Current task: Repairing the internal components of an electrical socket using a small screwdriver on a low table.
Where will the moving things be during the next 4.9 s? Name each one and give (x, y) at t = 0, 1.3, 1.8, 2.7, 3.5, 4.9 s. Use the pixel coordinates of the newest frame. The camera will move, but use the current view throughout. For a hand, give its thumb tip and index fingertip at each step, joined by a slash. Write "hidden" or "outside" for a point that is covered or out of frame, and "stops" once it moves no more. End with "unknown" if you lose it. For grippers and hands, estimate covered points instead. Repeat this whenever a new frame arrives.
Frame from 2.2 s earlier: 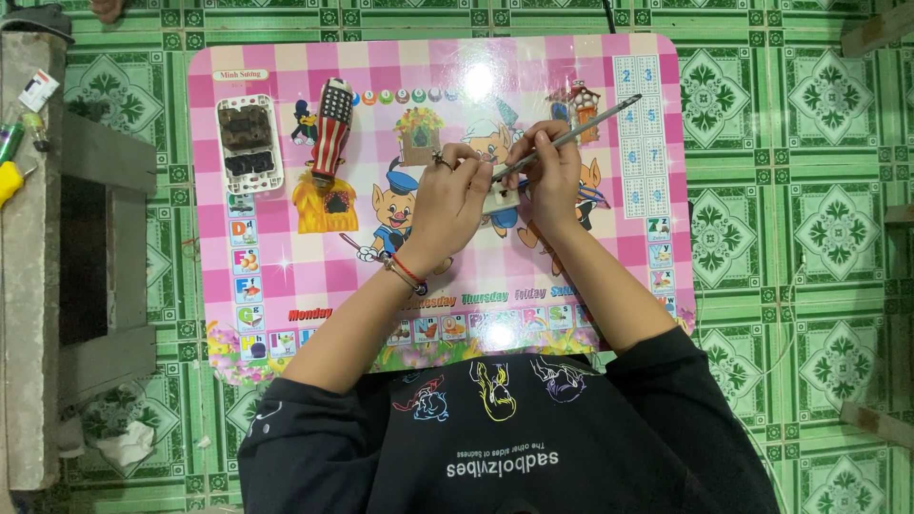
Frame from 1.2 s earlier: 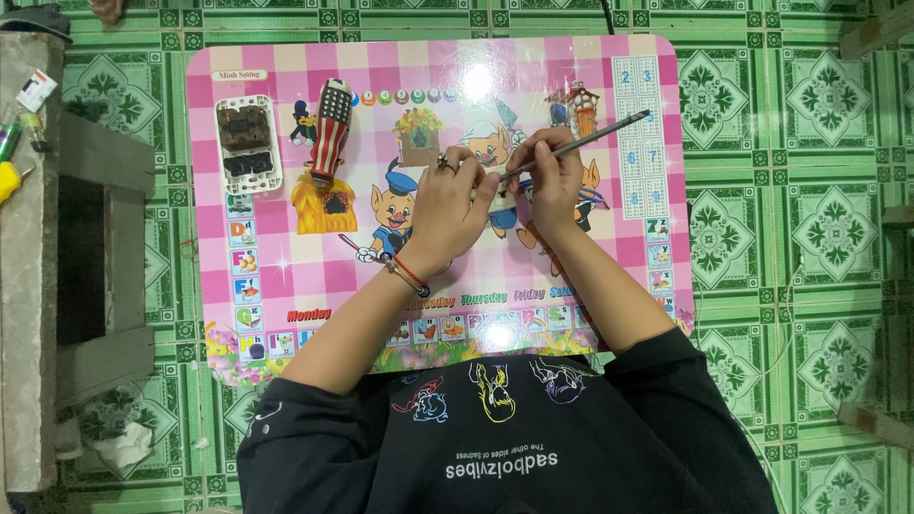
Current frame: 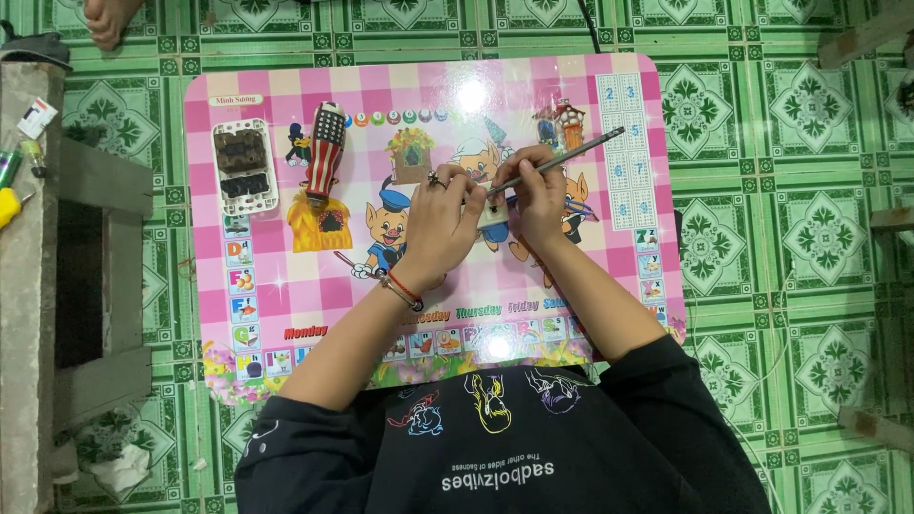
thin metal screwdriver shaft: (556, 160) (552, 171) (549, 167) (558, 155) (558, 155) (537, 166)
left hand: (485, 189)/(473, 203) (485, 194)/(475, 192) (478, 203)/(476, 187) (476, 203)/(477, 185) (477, 201)/(474, 201) (480, 187)/(472, 192)
right hand: (529, 159)/(513, 162) (521, 170)/(504, 174) (524, 166)/(505, 170) (544, 147)/(527, 150) (541, 148)/(527, 149) (504, 167)/(497, 167)

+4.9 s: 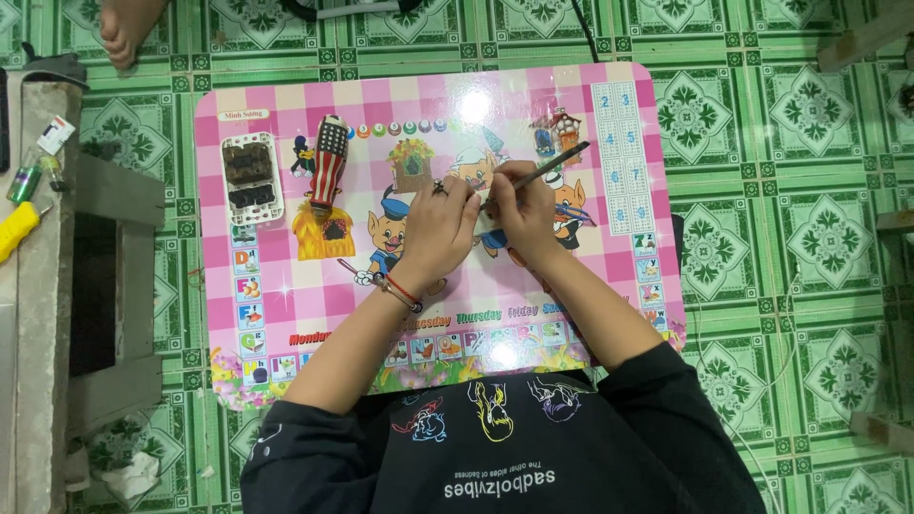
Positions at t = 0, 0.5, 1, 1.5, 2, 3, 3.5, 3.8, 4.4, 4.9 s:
thin metal screwdriver shaft: (536, 174) (518, 174) (489, 193) (477, 189) (461, 183) (478, 190) (488, 185) (475, 183) (493, 182) (478, 176)
left hand: (480, 196)/(472, 200) (468, 204)/(471, 196) (490, 206)/(496, 169) (488, 207)/(484, 159) (480, 194)/(482, 187) (487, 198)/(502, 195) (488, 198)/(490, 198) stops
right hand: (503, 175)/(497, 175) (480, 181)/(483, 173) (464, 196)/(475, 193) (475, 205)/(466, 205) (472, 204)/(468, 199) (471, 212)/(473, 215) (469, 214)/(476, 216) (470, 205)/(473, 209) (464, 208)/(476, 210) (472, 205)/(470, 207)

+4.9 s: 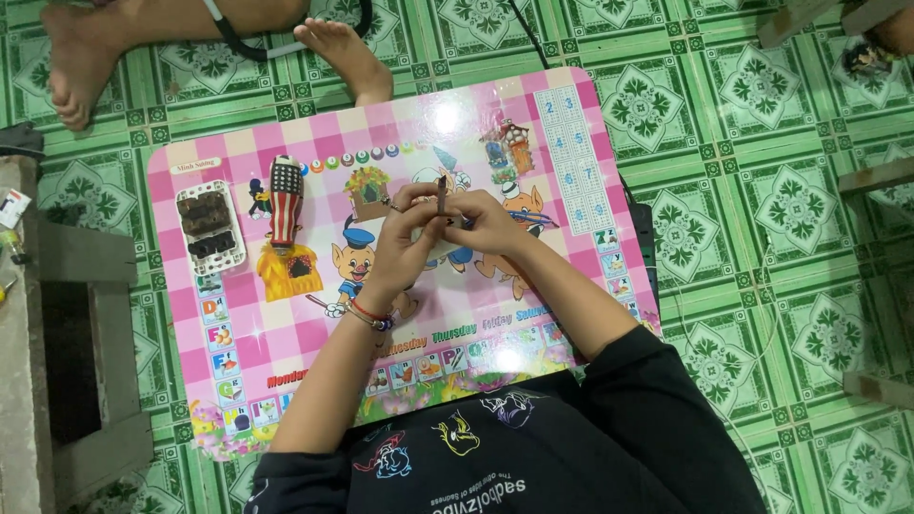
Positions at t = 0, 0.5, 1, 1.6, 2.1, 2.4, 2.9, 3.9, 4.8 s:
thin metal screwdriver shaft: (441, 200) (427, 203) (454, 187) (497, 152) (592, 118) (601, 130) (582, 133) (489, 191) (465, 232)
white three-outlet socket: (436, 244) (429, 244) (432, 243) (426, 268) (426, 268) (426, 268) (426, 268) (426, 268) (435, 271)
left hand: (443, 219)/(456, 214) (441, 216)/(444, 216) (425, 208)/(442, 195) (242, 220)/(264, 214) (40, 487)/(52, 466) (227, 413)/(236, 409) (241, 400)/(253, 395) (369, 322)/(353, 287) (465, 274)/(440, 247)
right hand: (439, 228)/(438, 231) (431, 230)/(435, 239) (429, 231)/(437, 225) (463, 177)/(457, 175) (541, 118)/(535, 108) (564, 122)/(561, 109) (540, 130)/(536, 121) (448, 234)/(456, 231) (441, 249)/(432, 240)

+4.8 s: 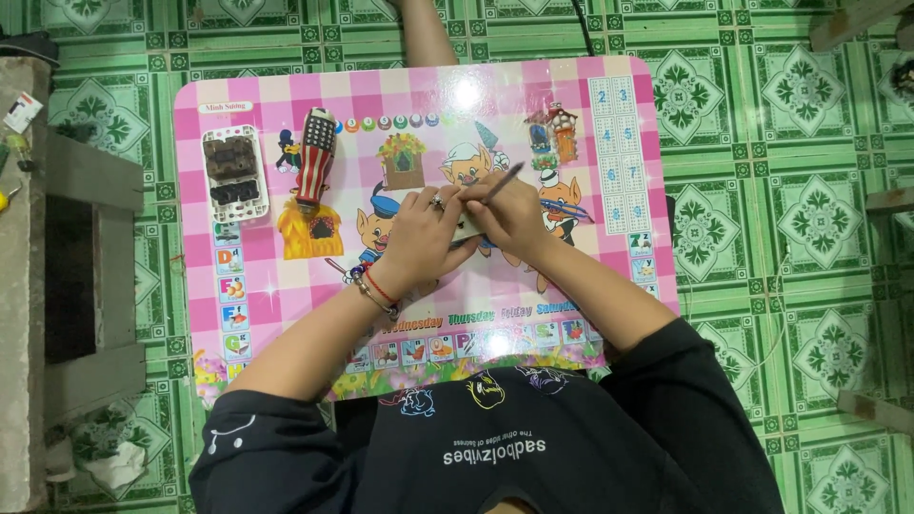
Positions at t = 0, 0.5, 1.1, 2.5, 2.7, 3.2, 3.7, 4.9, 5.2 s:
thin metal screwdriver shaft: (494, 188) (479, 179) (485, 168) (480, 186) (478, 188) (484, 167) (487, 157) (478, 192) (492, 177)
right hand: (468, 202)/(458, 193) (468, 200)/(469, 201) (479, 197)/(465, 192) (460, 199)/(472, 207) (458, 199)/(471, 206) (466, 197)/(466, 200) (466, 195)/(464, 194) (459, 200)/(456, 175) (468, 200)/(463, 176)

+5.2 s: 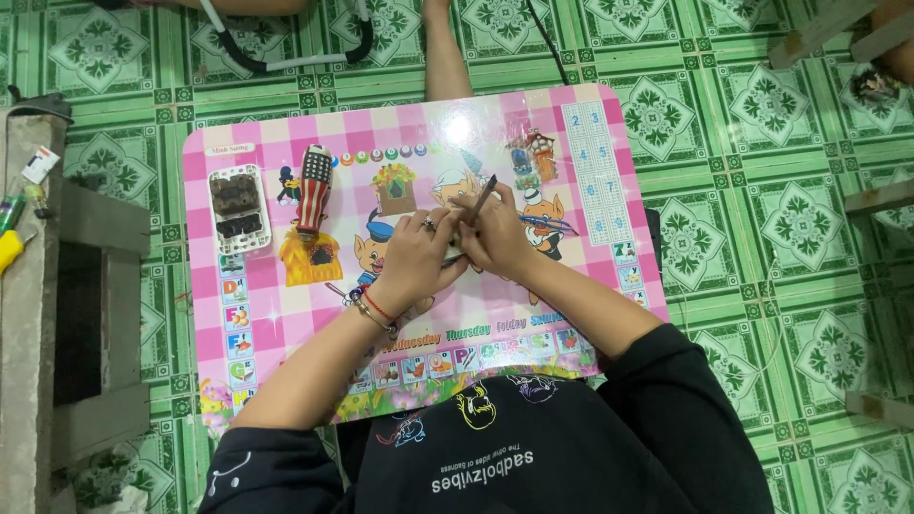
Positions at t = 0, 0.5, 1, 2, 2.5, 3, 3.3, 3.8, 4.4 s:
thin metal screwdriver shaft: (480, 201) (486, 208) (458, 207) (541, 190) (535, 172) (519, 182) (514, 194) (516, 222) (504, 200)
right hand: (459, 224)/(452, 202) (454, 227)/(454, 210) (457, 228)/(452, 215) (485, 209)/(486, 198) (487, 204)/(488, 193) (469, 211)/(478, 202) (464, 214)/(471, 207) (470, 226)/(464, 216) (467, 224)/(465, 214)

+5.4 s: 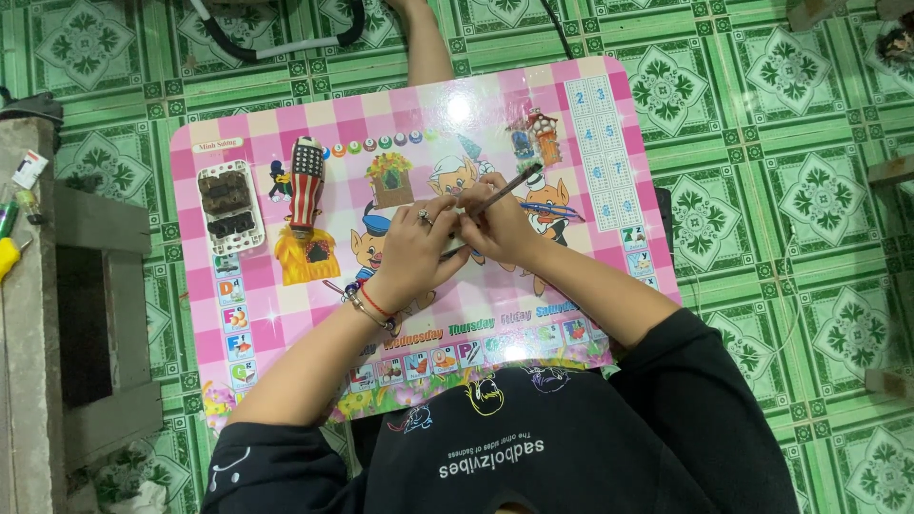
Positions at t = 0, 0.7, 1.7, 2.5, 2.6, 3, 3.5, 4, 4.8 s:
thin metal screwdriver shaft: (503, 191) (512, 193) (531, 198) (513, 187) (506, 196) (508, 194) (529, 215) (534, 218) (523, 209)
left hand: (475, 243)/(456, 222) (474, 243)/(462, 215) (473, 241)/(466, 219) (474, 243)/(459, 221) (473, 242)/(457, 220) (474, 243)/(458, 220) (474, 245)/(464, 221) (476, 244)/(458, 224) (472, 244)/(468, 204)

